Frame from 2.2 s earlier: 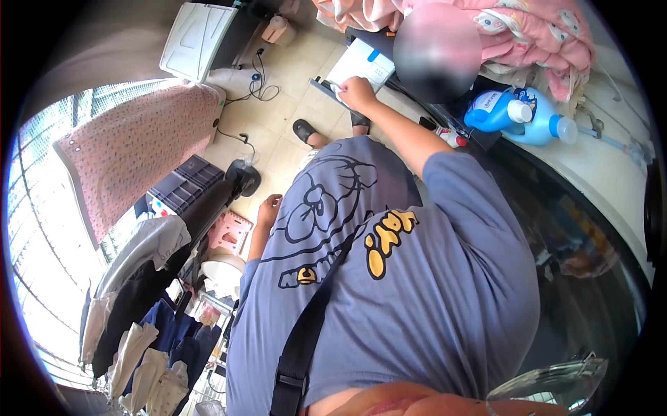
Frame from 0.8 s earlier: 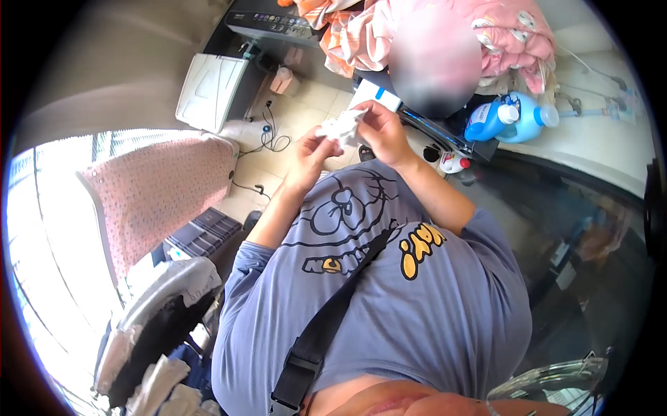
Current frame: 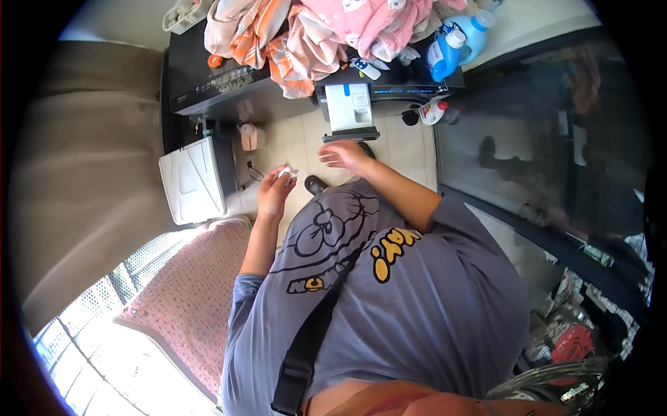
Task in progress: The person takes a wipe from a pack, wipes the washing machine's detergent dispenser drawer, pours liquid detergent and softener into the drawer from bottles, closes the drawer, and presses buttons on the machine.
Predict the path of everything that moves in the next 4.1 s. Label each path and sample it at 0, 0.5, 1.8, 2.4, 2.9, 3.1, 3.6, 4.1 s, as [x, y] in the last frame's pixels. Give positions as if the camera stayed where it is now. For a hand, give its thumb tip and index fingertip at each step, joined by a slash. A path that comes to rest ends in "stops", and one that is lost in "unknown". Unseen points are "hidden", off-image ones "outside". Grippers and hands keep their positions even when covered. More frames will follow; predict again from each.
crumpled white wipe: [287, 172] [256, 226] [282, 241] [277, 207] [293, 155] [290, 179] [288, 216] [292, 200]
white detergent dispenser drawer: [349, 110] [342, 111] [333, 96] stops
left hand: [285, 174]/[285, 167] [256, 226]/[254, 221] [281, 244]/[278, 240] [265, 205]/[271, 194] [280, 149]/[294, 153] [274, 163]/[282, 173] [273, 204]/[280, 213] [278, 182]/[283, 196]
right hand: [326, 147]/[321, 151] [347, 140]/[346, 135] [344, 70]/[347, 68] [314, 127]/[312, 122] [298, 175]/[294, 170] [335, 98]/[335, 94] [367, 72]/[370, 69] [364, 92]/[362, 82]

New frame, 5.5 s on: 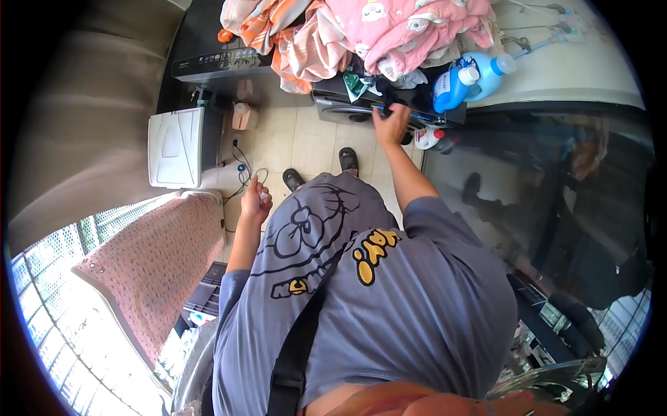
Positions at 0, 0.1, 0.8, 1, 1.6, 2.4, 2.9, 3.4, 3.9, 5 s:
crumpled white wipe: [264, 196] [262, 197] [271, 196] [273, 194] [275, 202] [272, 198] [272, 202] [284, 185] [366, 155] [366, 145]
blue printed sachet: hidden hidden hidden hidden hidden [359, 74] [375, 67] [410, 73] [419, 99] [404, 92]
small black cloth: [391, 98] [391, 101] [411, 83] [419, 90] stops
left hand: [255, 175]/[257, 189] [255, 177]/[257, 190] [263, 174]/[265, 187] [267, 173]/[268, 187] [268, 179]/[270, 193] [267, 177]/[268, 191] [266, 179]/[267, 192] [281, 163]/[284, 174] [381, 123]/[387, 131] [373, 116]/[376, 122]
right hand: [376, 109]/[389, 105] [383, 109]/[399, 104] [403, 89]/[413, 85] [384, 61]/[393, 57] [371, 44]/[373, 40] [344, 98]/[343, 95] [387, 74]/[388, 74] [443, 72]/[434, 68] [454, 85]/[444, 77] [434, 74]/[424, 72]

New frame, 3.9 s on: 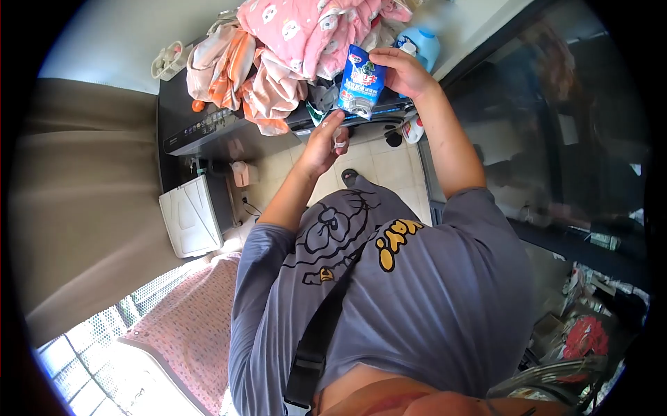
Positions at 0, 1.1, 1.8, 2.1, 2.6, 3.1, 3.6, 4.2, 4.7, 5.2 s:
blue printed sachet: [361, 82] [351, 85] [213, 126] [177, 129] [177, 104] stops
left hand: [339, 114]/[348, 119] [333, 113]/[339, 117] [212, 149]/[218, 146] [177, 144]/[182, 144] [175, 116]/[180, 121] [226, 143]/[227, 144] [272, 162]/[272, 169] [278, 179]/[274, 186] [276, 217]/[273, 223] [299, 277]/[297, 281]
right hand: [376, 57]/[367, 55] [364, 59]/[358, 62] [316, 114]/[315, 117] [308, 127]/[310, 131] [306, 141]/[317, 135] [308, 109]/[319, 92] [375, 126]/[379, 124] [415, 106]/[414, 105] [408, 115]/[412, 114] [414, 128]/[419, 118]

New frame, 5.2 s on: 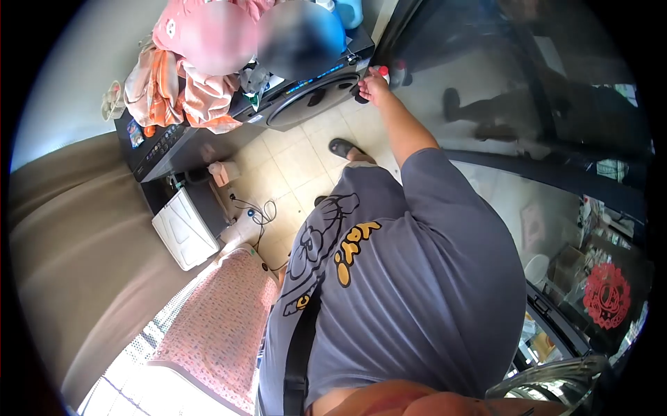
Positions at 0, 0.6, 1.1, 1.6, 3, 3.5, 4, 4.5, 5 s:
white detergent dispenser drawer: [248, 113] [248, 113] [253, 109] [266, 117] [268, 127] stops
large light blue softener bottle: [349, 11] [349, 11] [349, 11] [349, 11] outside [344, 101] [319, 126] [324, 108] [330, 88]
translucent softener bottle cap: outside outside outside outside outside [300, 117] [277, 153] [276, 172] [295, 209]
left hand: [290, 259]/[290, 263] [312, 202]/[309, 208] [350, 265]/[348, 267] [332, 266]/[331, 269] [309, 190]/[312, 192] [290, 135]/[272, 119] [290, 154]/[270, 143] [261, 168]/[284, 169] [283, 210]/[304, 205]
right hand: [364, 79]/[368, 69] [334, 87]/[336, 89] [263, 102]/[261, 108] [278, 141]/[279, 138] outside [362, 111]/[347, 97] [336, 136]/[327, 122] [331, 137]/[332, 117] [316, 119]/[316, 102]

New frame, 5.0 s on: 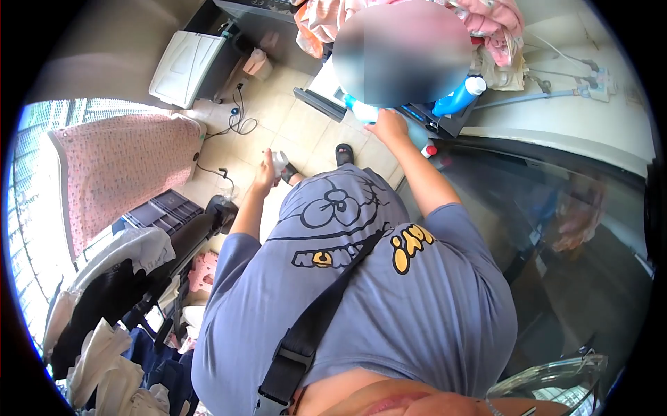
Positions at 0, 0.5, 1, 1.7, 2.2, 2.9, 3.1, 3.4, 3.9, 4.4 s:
large light blue softener bottle: [401, 125] [399, 112] [400, 115] [403, 111] [395, 99] [368, 115] [370, 117] [380, 131] [417, 145] [449, 186]
translucent softener bottle cap: [278, 161] [275, 169] [275, 170] [282, 169] [279, 169] [286, 149] [301, 122] [349, 111] [395, 127] [440, 182]
left hand: [268, 149]/[283, 164] [264, 157]/[281, 169] [265, 158]/[282, 170] [273, 157]/[289, 169] [270, 157]/[287, 170] [279, 138]/[288, 144] [300, 112]/[297, 111] [358, 112]/[341, 97] [401, 142]/[398, 105] [397, 206]/[446, 181]
right hand: [367, 128]/[382, 120] [366, 119]/[373, 107] [367, 122]/[376, 111] [366, 118]/[370, 104] [360, 103]/[361, 96] [362, 130]/[378, 123] [366, 136]/[378, 126] [375, 155]/[388, 134] [420, 177]/[432, 153] [456, 205]/[447, 181]

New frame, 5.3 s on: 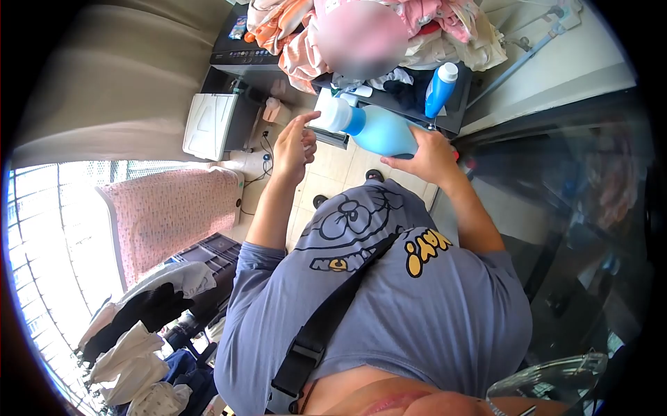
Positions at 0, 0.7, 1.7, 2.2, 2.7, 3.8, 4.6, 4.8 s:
large light blue softener bottle: [386, 133] [384, 151] [400, 138] [497, 111] [472, 76] stops
translucent softener bottle cap: [335, 114] [334, 140] [343, 128] [536, 82] [483, 55] [479, 51] stops
blue detergent bottle with white cap: [440, 90] [440, 90] [440, 90] [440, 90] [440, 90] [441, 91] [330, 149] [329, 147]
left hand: [301, 118]/[319, 116] [327, 134]/[339, 117] [322, 115]/[336, 130] [301, 142]/[304, 162] [292, 166]/[296, 181] [296, 160]/[305, 159] [304, 141]/[294, 139] [292, 138]/[290, 147]
right hand: [387, 160]/[398, 131] [395, 180]/[400, 154] [399, 164]/[419, 146] [490, 117]/[499, 119] [471, 83]/[467, 86] [435, 96]/[441, 106] [338, 167]/[356, 154] [332, 170]/[341, 164]

